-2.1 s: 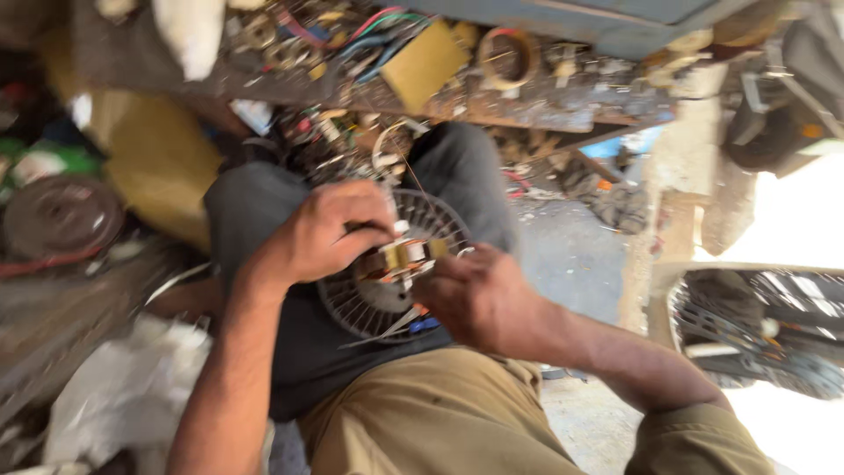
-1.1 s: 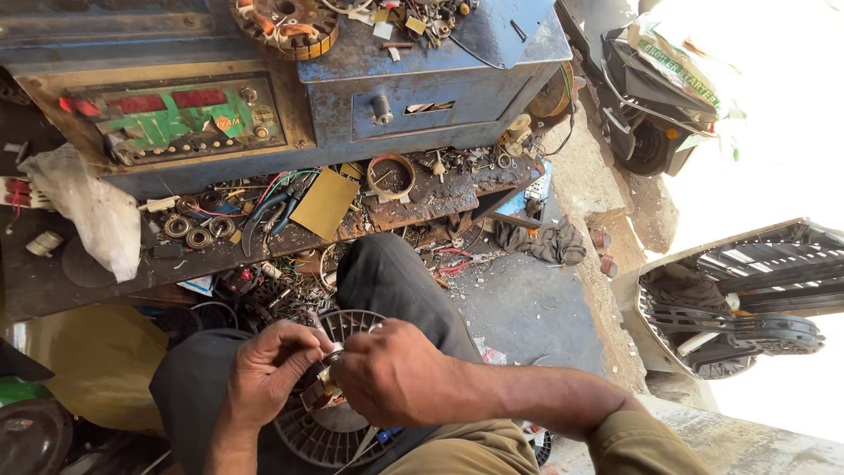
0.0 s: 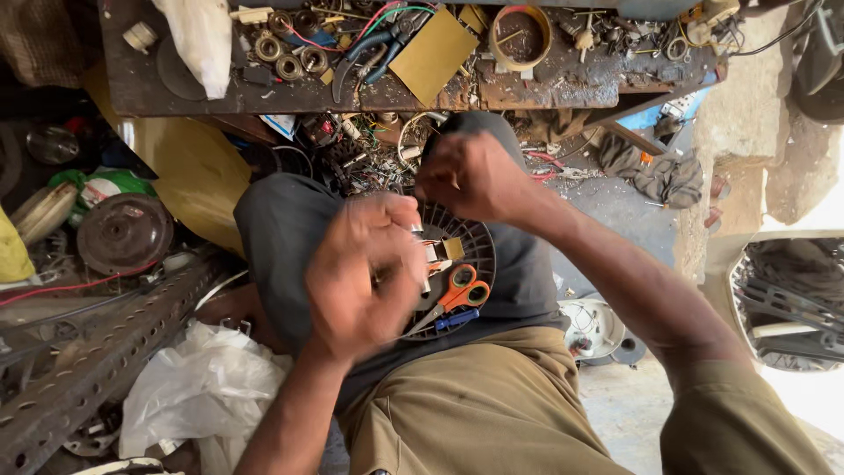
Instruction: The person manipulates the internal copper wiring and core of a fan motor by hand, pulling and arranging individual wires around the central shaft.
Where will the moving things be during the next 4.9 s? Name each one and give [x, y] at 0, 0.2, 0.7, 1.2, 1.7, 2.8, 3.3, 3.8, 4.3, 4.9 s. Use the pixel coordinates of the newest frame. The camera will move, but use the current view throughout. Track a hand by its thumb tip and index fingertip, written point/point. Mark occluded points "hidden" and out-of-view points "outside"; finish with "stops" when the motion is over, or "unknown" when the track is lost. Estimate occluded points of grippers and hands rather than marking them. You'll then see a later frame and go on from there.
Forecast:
fan motor stator with shaft: [435, 255] [413, 259] [426, 252] [422, 249] [413, 245] [403, 257] [435, 268] [408, 278] [437, 252] [420, 258]
thin copper wire: [422, 201] [426, 190] [417, 180] [430, 200] [461, 223] [432, 287] [437, 215] [454, 272] [435, 177] [407, 184]
left hand: [417, 249]/[417, 249] [416, 215]/[410, 206] [430, 220]/[414, 213] [422, 269]/[428, 250] [426, 282]/[427, 255] [371, 257]/[375, 242] [416, 285]/[417, 275] [402, 307]/[413, 297] [439, 213]/[425, 208] [412, 215]/[400, 212]
right hand: [422, 189]/[415, 185] [435, 252]/[429, 247] [424, 169]/[427, 157] [435, 200]/[435, 192] [480, 227]/[484, 217] [461, 330]/[455, 313] [443, 218]/[442, 215] [467, 320]/[462, 306] [440, 175]/[442, 167] [416, 185]/[414, 178]

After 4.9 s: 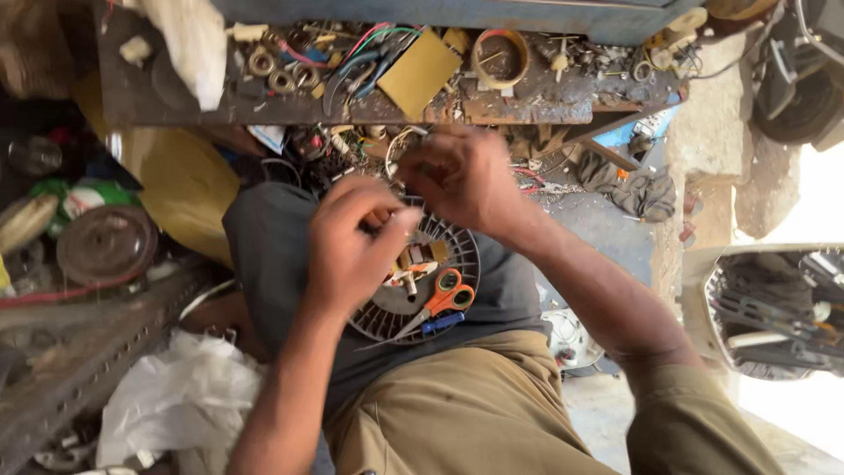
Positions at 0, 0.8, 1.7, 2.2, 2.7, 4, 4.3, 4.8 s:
fan motor stator with shaft: [415, 260] [405, 262] [400, 254] [406, 256] [404, 263] [406, 256] [410, 262] [408, 276]
thin copper wire: [401, 189] [409, 193] [418, 264] [407, 218] [404, 204] [421, 276] [468, 196] [443, 205]
left hand: [407, 218]/[395, 215] [425, 212]/[397, 209] [388, 237]/[392, 231] [405, 286]/[408, 268] [421, 216]/[403, 208] [371, 237]/[374, 227] [410, 291]/[422, 277] [406, 298]/[412, 278]
right hand: [410, 190]/[408, 183] [422, 186]/[413, 177] [429, 296]/[427, 290] [414, 213]/[410, 206] [414, 227]/[420, 215] [441, 310]/[442, 303] [459, 275]/[460, 267] [395, 233]/[388, 226]

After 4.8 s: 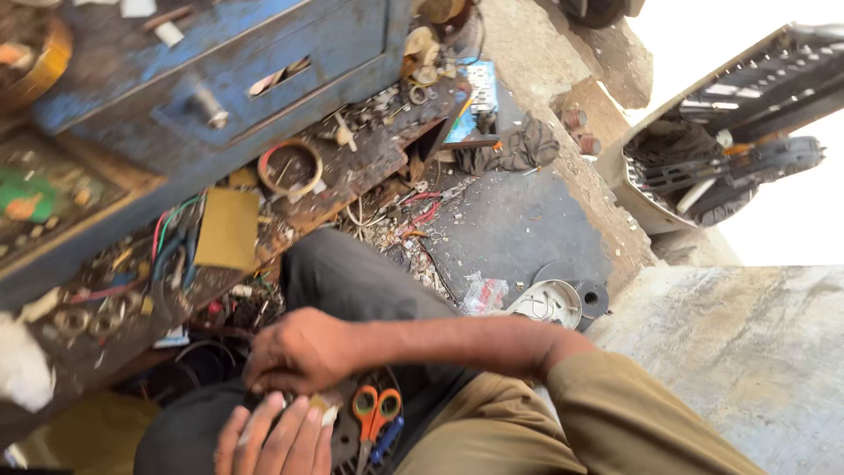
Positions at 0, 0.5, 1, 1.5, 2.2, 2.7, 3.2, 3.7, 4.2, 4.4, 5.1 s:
fan motor stator with shaft: [311, 409] [314, 416] [317, 397] [293, 449] [295, 411] [269, 426] [280, 424] [280, 417] [291, 411] [293, 413] [284, 410]
thin copper wire: [283, 340] [276, 355] [270, 370] [269, 369] [268, 366] [246, 345] [283, 395] [289, 415] [288, 378] [224, 350] [275, 362]
left hand: [324, 428]/[313, 410] [318, 422]/[311, 408] [307, 427]/[292, 421] [227, 461]/[219, 450] [287, 372]/[274, 367] [222, 401]/[221, 398] [301, 444]/[296, 427] [246, 403]/[247, 388] [307, 452]/[307, 434] [261, 389]/[253, 382] [300, 443]/[282, 422]
right hand: [265, 390]/[255, 387] [281, 379]/[273, 374] [277, 371]/[271, 367] outside [295, 373]/[293, 365] [236, 320]/[248, 315] [311, 411]/[308, 401] [334, 423]/[339, 412] [302, 377]/[299, 376] [247, 356]/[251, 342] [289, 363]/[286, 362]

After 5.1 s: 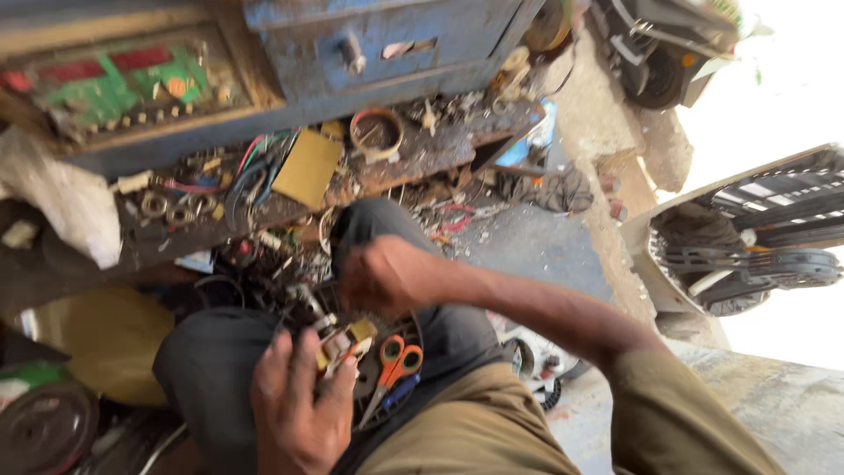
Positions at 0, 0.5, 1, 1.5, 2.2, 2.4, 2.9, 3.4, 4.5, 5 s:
fan motor stator with shaft: [343, 343] [327, 333] [332, 334] [331, 343] [321, 349] [324, 340] [323, 336] [320, 349] [331, 344] [325, 347]
thin copper wire: [340, 301] [386, 350] [368, 348] [320, 291] [353, 363] [370, 296] [388, 362] [319, 286] [302, 277] [312, 291]
left hand: [348, 377]/[341, 352] [326, 351]/[324, 339] [312, 307]/[314, 299] [319, 300]/[304, 300] [307, 320]/[304, 311] [340, 373]/[336, 357] [307, 337]/[310, 329] [320, 309]/[308, 299] [317, 308]/[303, 306] [325, 341]/[313, 335]
right hand: [352, 305]/[349, 304] [425, 359]/[402, 353] [395, 367]/[389, 357] [342, 282]/[343, 278] [372, 367]/[380, 360] [388, 303]/[389, 295] [413, 346]/[404, 339] [336, 343]/[343, 338] [322, 286]/[322, 278] [312, 275]/[312, 277]

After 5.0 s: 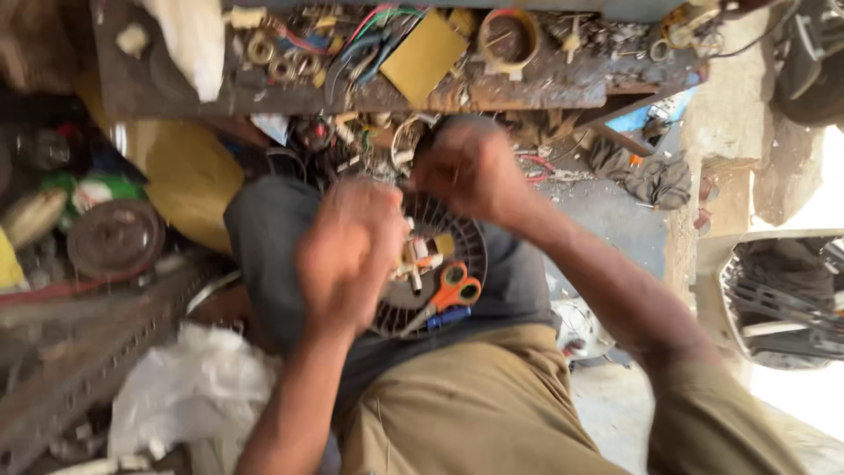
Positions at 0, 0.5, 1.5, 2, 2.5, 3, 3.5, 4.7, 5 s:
fan motor stator with shaft: [419, 253] [425, 243] [418, 245] [405, 259] [408, 251] [421, 255] [412, 249] [410, 246] [394, 262]
thin copper wire: [411, 191] [431, 199] [488, 243] [426, 190] [389, 172] [417, 200] [436, 213] [457, 216] [396, 200]
left hand: [422, 248]/[411, 237] [428, 265]/[429, 246] [410, 274]/[416, 268] [412, 213]/[401, 200] [401, 204]/[392, 202] [421, 254]/[418, 246] [417, 282]/[421, 270] [427, 287]/[427, 272] [403, 219]/[388, 209]
right hand: [418, 175]/[417, 177] [433, 207]/[438, 197] [501, 230]/[506, 226] [430, 261]/[421, 252] [410, 184]/[410, 175] [428, 199]/[426, 186] [448, 217]/[456, 214] [474, 222]/[479, 213] [425, 228]/[413, 217]

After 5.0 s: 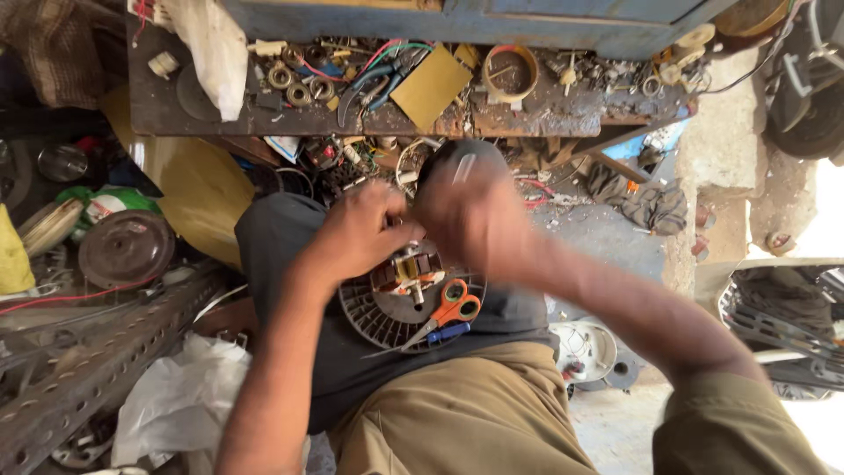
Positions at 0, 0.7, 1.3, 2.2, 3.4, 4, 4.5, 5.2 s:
fan motor stator with shaft: [407, 272] [414, 259] [430, 278] [417, 263] hidden hidden hidden [414, 329]
thin copper wire: [411, 214] [429, 291] hidden hidden hidden hidden hidden hidden
left hand: [417, 232]/[404, 222] [408, 232]/[409, 223] [415, 289]/[410, 280] [413, 280]/[401, 261] unknown
right hand: [438, 241]/[426, 229] [452, 302]/[449, 292] [463, 245]/[471, 219] [453, 301]/[479, 262] [502, 286]/[485, 275] [555, 338]/[544, 342] [660, 401]/[653, 399] [562, 343]/[569, 322]

